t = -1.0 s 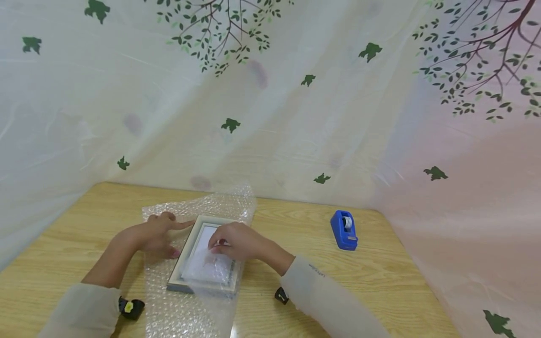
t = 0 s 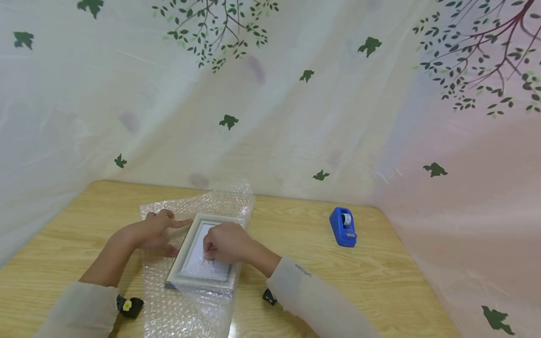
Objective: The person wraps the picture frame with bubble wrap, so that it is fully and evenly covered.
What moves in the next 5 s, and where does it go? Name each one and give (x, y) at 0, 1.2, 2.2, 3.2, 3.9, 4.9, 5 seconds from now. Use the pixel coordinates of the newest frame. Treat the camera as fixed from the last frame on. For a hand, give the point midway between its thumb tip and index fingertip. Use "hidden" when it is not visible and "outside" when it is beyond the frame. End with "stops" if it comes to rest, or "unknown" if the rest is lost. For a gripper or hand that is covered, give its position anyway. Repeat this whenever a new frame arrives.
clear bubble wrap sheet: (194, 261) (193, 261) (194, 262) (194, 260) (193, 259) (206, 263) (206, 263)
left hand: (187, 237) (188, 252) (189, 249) (188, 235) (145, 205) (204, 219) (208, 222)
right hand: (208, 256) (209, 255) (238, 241) (239, 244) stops

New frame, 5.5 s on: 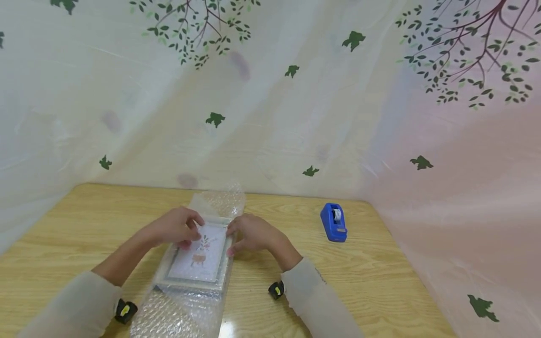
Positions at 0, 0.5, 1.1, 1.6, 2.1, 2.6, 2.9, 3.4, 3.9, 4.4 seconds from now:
left hand: (202, 233) (203, 231) (207, 234) (209, 234) (212, 239) (207, 232) (192, 226) (189, 230) (194, 231) (200, 235)

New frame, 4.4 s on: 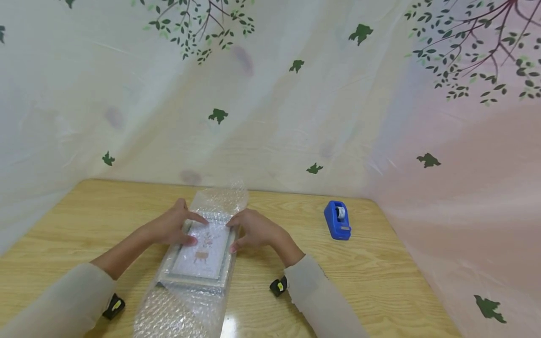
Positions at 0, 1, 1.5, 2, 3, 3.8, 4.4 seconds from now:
right hand: (229, 239) (228, 241) (228, 241) (229, 245) (211, 300) stops

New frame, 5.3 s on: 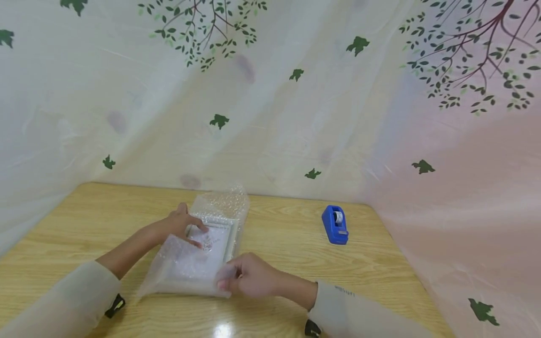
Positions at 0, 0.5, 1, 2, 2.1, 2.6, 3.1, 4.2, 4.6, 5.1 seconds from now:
right hand: (219, 286) (220, 283) (219, 284) (224, 274) (226, 272) (231, 255) (233, 258) (229, 260) stops

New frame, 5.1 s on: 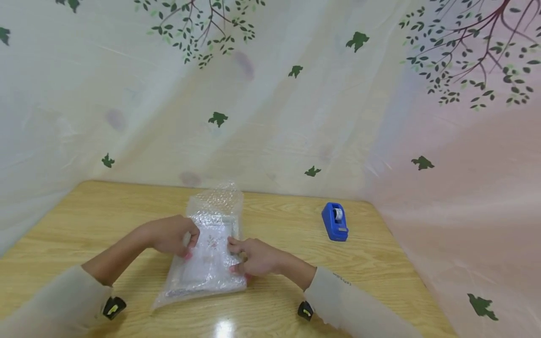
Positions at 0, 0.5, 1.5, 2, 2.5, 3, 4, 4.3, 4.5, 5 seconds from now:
left hand: (188, 252) (194, 242) (198, 242) (200, 242) (201, 245) (197, 252) (198, 241) stops
right hand: (229, 257) (230, 258) (227, 272) (226, 273) (223, 268) (223, 268) (236, 243) (235, 245) stops

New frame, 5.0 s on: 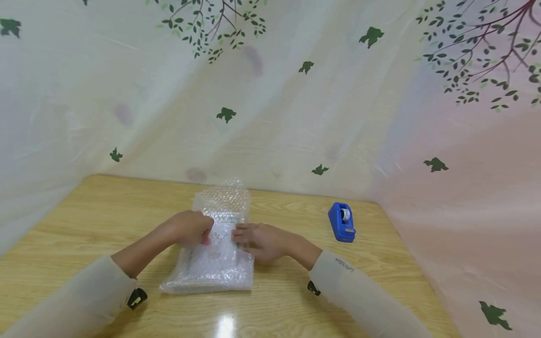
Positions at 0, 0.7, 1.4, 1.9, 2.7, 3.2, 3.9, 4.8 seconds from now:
right hand: (238, 244) (242, 238) (238, 239) (238, 237) (236, 251) (235, 252) (246, 211) (245, 200)

